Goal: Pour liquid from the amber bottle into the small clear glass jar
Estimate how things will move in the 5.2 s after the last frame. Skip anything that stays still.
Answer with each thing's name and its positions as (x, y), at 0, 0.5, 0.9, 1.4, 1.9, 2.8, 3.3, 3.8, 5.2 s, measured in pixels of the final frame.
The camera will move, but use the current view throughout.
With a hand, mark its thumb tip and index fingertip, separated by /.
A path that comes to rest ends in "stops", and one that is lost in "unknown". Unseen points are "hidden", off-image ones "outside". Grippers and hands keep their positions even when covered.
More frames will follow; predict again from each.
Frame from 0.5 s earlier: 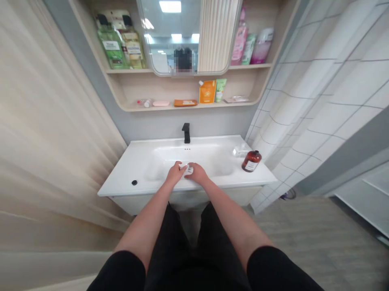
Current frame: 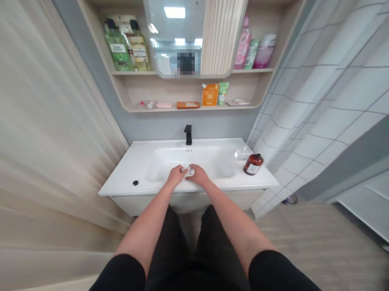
small clear bottle with white top: (189, 171) (189, 168) (184, 166) (139, 152) (134, 154) stops
square clear glass jar: (241, 154) (241, 154) (241, 154) (241, 154) (241, 154) (241, 154) (241, 154) (237, 152) (189, 170)
white jar cap: (246, 149) hidden hidden hidden hidden hidden hidden hidden (189, 167)
left hand: (187, 170)/(184, 171) (190, 172)/(186, 165) (184, 169)/(182, 165) (146, 156)/(136, 150) (141, 157)/(131, 153) (187, 175)/(184, 175) (188, 175)/(184, 177) (187, 175)/(184, 176) (191, 173)/(189, 165)
right hand: (187, 178)/(188, 166) (188, 174)/(191, 164) (186, 176)/(189, 164) (189, 173)/(189, 172) (190, 173)/(189, 172) (198, 168)/(195, 166) unknown

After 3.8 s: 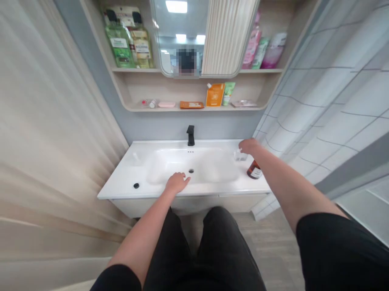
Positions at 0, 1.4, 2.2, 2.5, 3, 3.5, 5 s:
square clear glass jar: (241, 155) (191, 173) (192, 176) stops
left hand: (190, 178)/(186, 179) (194, 177)/(191, 168) stops
right hand: (242, 150)/(242, 149) (189, 183)/(191, 174) (189, 184)/(192, 174) stops

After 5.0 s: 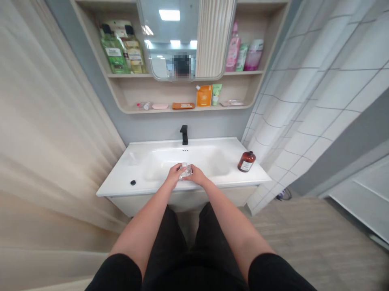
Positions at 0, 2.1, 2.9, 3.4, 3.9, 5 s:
square clear glass jar: (186, 171) (186, 170) (186, 171) (184, 172) (179, 166) (170, 164)
white jar cap: (184, 166) (117, 172) (117, 174) (126, 173) stops
left hand: (187, 168)/(186, 166) (124, 172)/(120, 174) (122, 171)/(118, 170) (187, 178)/(183, 166) (182, 171)/(177, 164) (175, 169)/(169, 163)
right hand: (182, 179)/(188, 171) (182, 179)/(187, 171) (182, 180)/(186, 171) (182, 180)/(185, 171) (183, 176)/(186, 163) (238, 160)/(251, 156)

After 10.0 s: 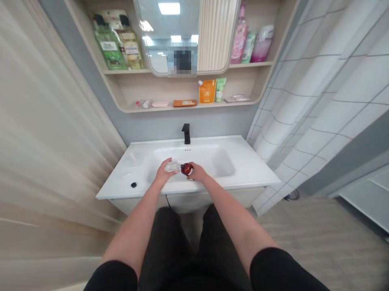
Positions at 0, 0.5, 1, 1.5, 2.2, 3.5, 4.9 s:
square clear glass jar: (173, 167) (173, 167) (173, 167) (174, 165) (175, 164) (176, 161) (179, 158)
left hand: (178, 171)/(172, 159) (178, 172)/(172, 159) (178, 172)/(173, 159) (179, 171)/(175, 158) (179, 170)/(176, 157) (179, 168)/(179, 154) (180, 165)/(182, 151)

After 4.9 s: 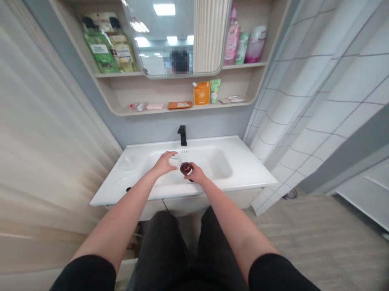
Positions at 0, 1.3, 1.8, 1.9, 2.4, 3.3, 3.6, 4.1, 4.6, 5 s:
square clear glass jar: (175, 161) (179, 157) (181, 158) (182, 157) (183, 156) (185, 156) (184, 156) (174, 160) (170, 167) (169, 168)
amber bottle with white label: (187, 169) (188, 168) (187, 168) (187, 168) (187, 168) (187, 168) (187, 168) (187, 168) (190, 167) (216, 161)
left hand: (177, 168)/(178, 154) (178, 164)/(183, 151) (178, 163)/(185, 152) (178, 163)/(186, 152) (179, 161)/(187, 152) (181, 160)/(190, 152) (182, 160)/(190, 153) (179, 167)/(171, 157) (173, 169)/(164, 169) (174, 169)/(165, 169)
right hand: (185, 178)/(186, 166) (184, 176)/(187, 164) (184, 176)/(187, 164) (184, 176)/(187, 164) (184, 175)/(187, 164) (183, 175)/(187, 163) (183, 175)/(187, 163) (184, 175)/(187, 163) (185, 172)/(190, 161) (210, 165)/(216, 155)

